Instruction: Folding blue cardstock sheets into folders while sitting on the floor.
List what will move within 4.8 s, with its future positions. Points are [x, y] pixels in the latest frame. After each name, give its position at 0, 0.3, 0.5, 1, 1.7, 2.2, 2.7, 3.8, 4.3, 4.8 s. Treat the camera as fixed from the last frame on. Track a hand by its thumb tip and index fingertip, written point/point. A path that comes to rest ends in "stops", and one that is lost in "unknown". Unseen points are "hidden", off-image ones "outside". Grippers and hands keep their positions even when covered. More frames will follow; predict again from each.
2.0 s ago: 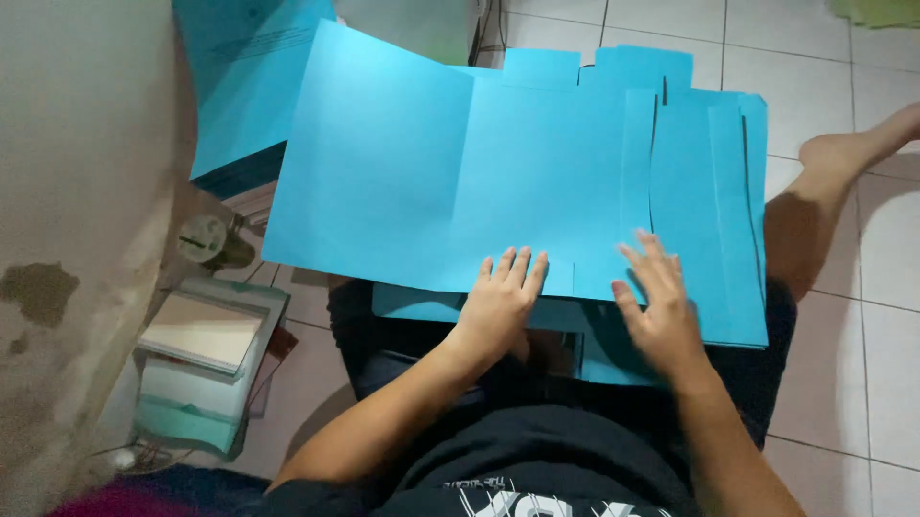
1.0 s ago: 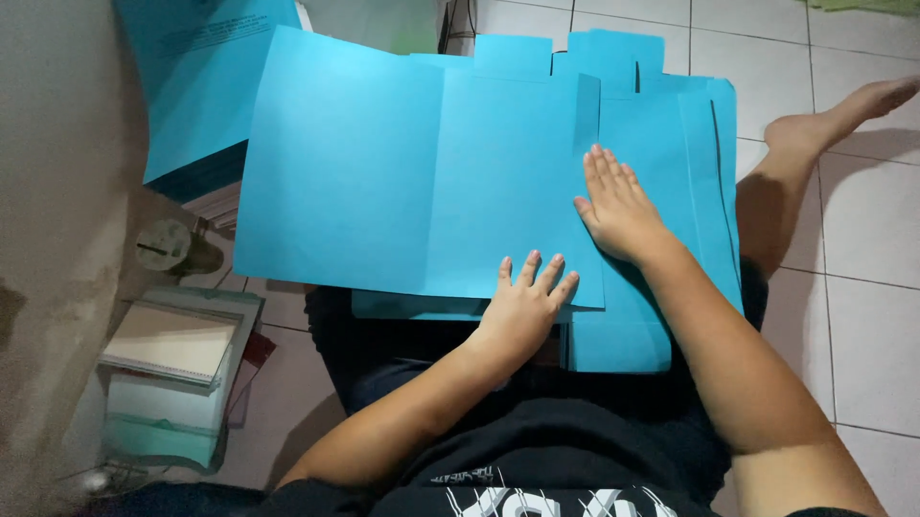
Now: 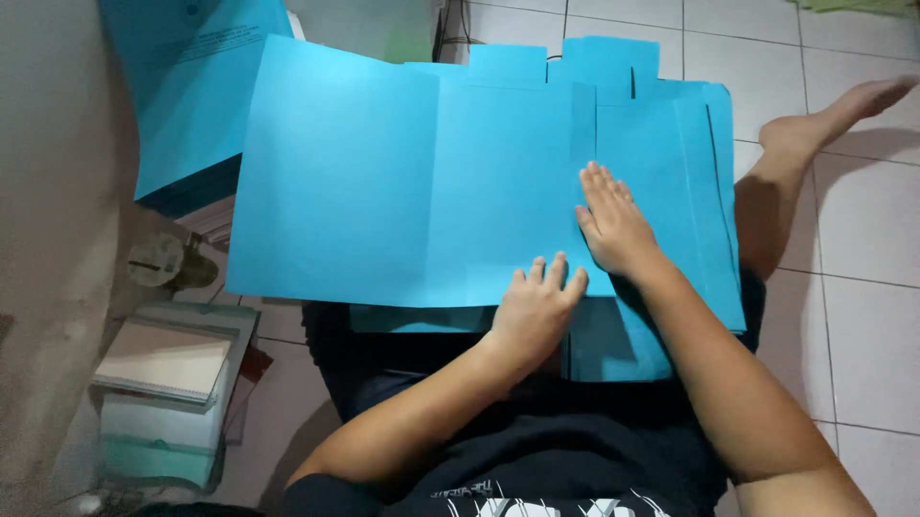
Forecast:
blue cardstock folder sheet: [428, 187] [479, 220] [592, 283] [528, 223] [518, 218] [532, 220] [526, 216] [523, 214] [523, 217] [540, 242]
left hand: [563, 298]/[576, 277] [596, 379]/[603, 370] [560, 418]/[576, 411] [417, 208]/[391, 179] [484, 212]/[463, 175] [464, 195]/[424, 163] [490, 215]/[478, 171] [483, 191]/[474, 159] [476, 280]/[456, 229] [476, 342]/[470, 263]
right hand: [583, 207]/[585, 171] [704, 242]/[688, 221] [709, 257]/[699, 240] [638, 218]/[658, 178] [491, 217]/[480, 174] [604, 222]/[616, 179] [487, 181]/[483, 142] [495, 206]/[494, 158] [607, 247]/[638, 207] [663, 241]/[661, 216]

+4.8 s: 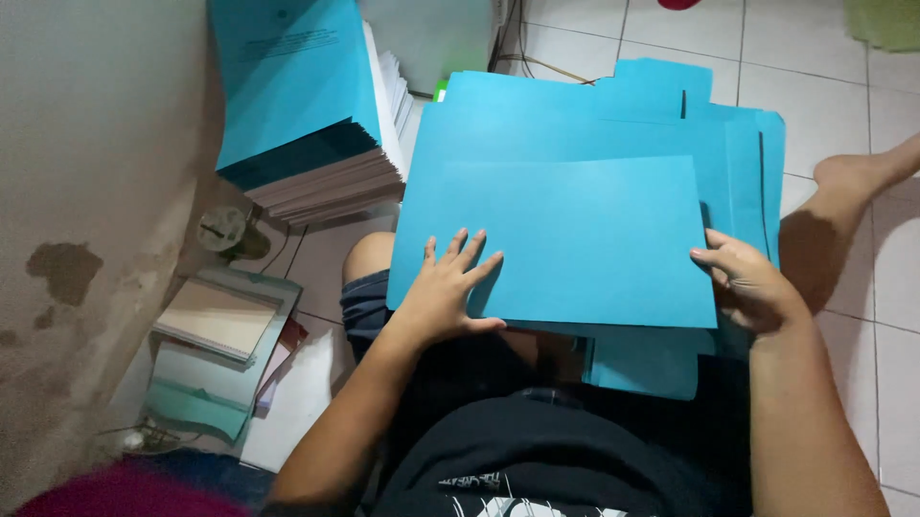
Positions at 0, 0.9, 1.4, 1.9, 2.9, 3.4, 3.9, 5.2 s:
blue cardstock folder sheet: [572, 241] [354, 107] [271, 81] [272, 99] [285, 91] stops
blue cardstock folder sheet: [575, 139] [575, 139] [575, 139] [575, 139] [575, 139] [575, 139] [622, 206] [607, 201]
left hand: [500, 329]/[503, 253] [277, 183]/[285, 182] [224, 143]/[206, 124] [235, 154]/[210, 134] [252, 167]/[234, 153] [593, 350]/[605, 295] [591, 362]/[616, 279] [610, 312]/[620, 280]
right hand: [695, 251]/[696, 230] [446, 152]/[458, 86] [341, 80]/[338, 52] [333, 87]/[361, 68] [361, 139]/[363, 88] [644, 343]/[641, 301] [633, 383]/[638, 315] [622, 310]/[638, 267]

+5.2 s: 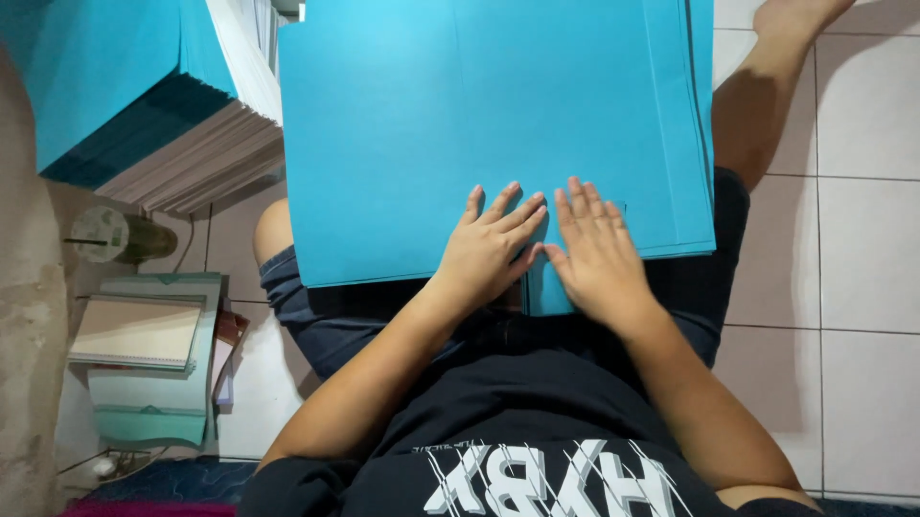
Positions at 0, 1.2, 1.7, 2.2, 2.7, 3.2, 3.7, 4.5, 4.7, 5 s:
blue cardstock folder sheet: [489, 136] [455, 115] [384, 126] [375, 127] [379, 128] [381, 132] [376, 141] [495, 205] [534, 212] [521, 134]
left hand: [542, 245]/[547, 208] [400, 183]/[404, 195] [471, 237]/[476, 196] [502, 252]/[518, 216] [508, 257]/[532, 223] [513, 255]/[532, 222] [510, 251]/[531, 220] [479, 467]/[485, 450] [400, 362]/[410, 348] [319, 125]/[312, 98]
right hand: [555, 240]/[563, 189] [581, 244]/[540, 208] [506, 251]/[488, 215] [545, 234]/[536, 196] [520, 130]/[532, 77] [519, 127]/[529, 74] [513, 123]/[525, 71] [636, 179]/[639, 125] [656, 151]/[659, 127] [653, 90]/[672, 77]

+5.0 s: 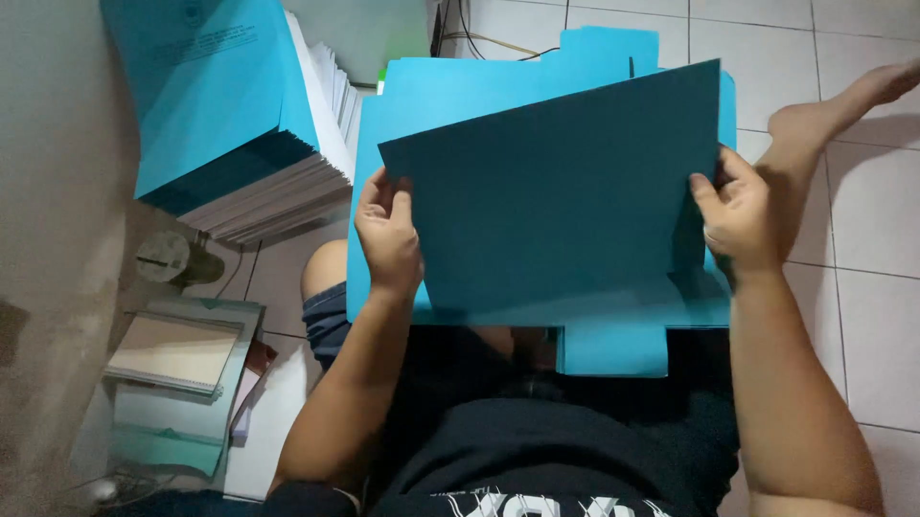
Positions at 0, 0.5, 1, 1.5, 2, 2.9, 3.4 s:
blue cardstock folder sheet: [558, 204] [532, 210] [535, 205] [540, 212] [536, 204] [542, 203] [543, 208]
left hand: [403, 182]/[399, 160] [539, 273]/[508, 213] [490, 190]/[460, 148] [483, 183]/[457, 145] [499, 186]/[469, 145] [496, 230]/[473, 190] [487, 178]/[473, 142]
right hand: [692, 178]/[708, 168] [624, 187]/[634, 155] [569, 173]/[590, 131] [577, 161]/[604, 121] [536, 178]/[553, 137] [599, 197]/[628, 153] [510, 179]/[503, 143]

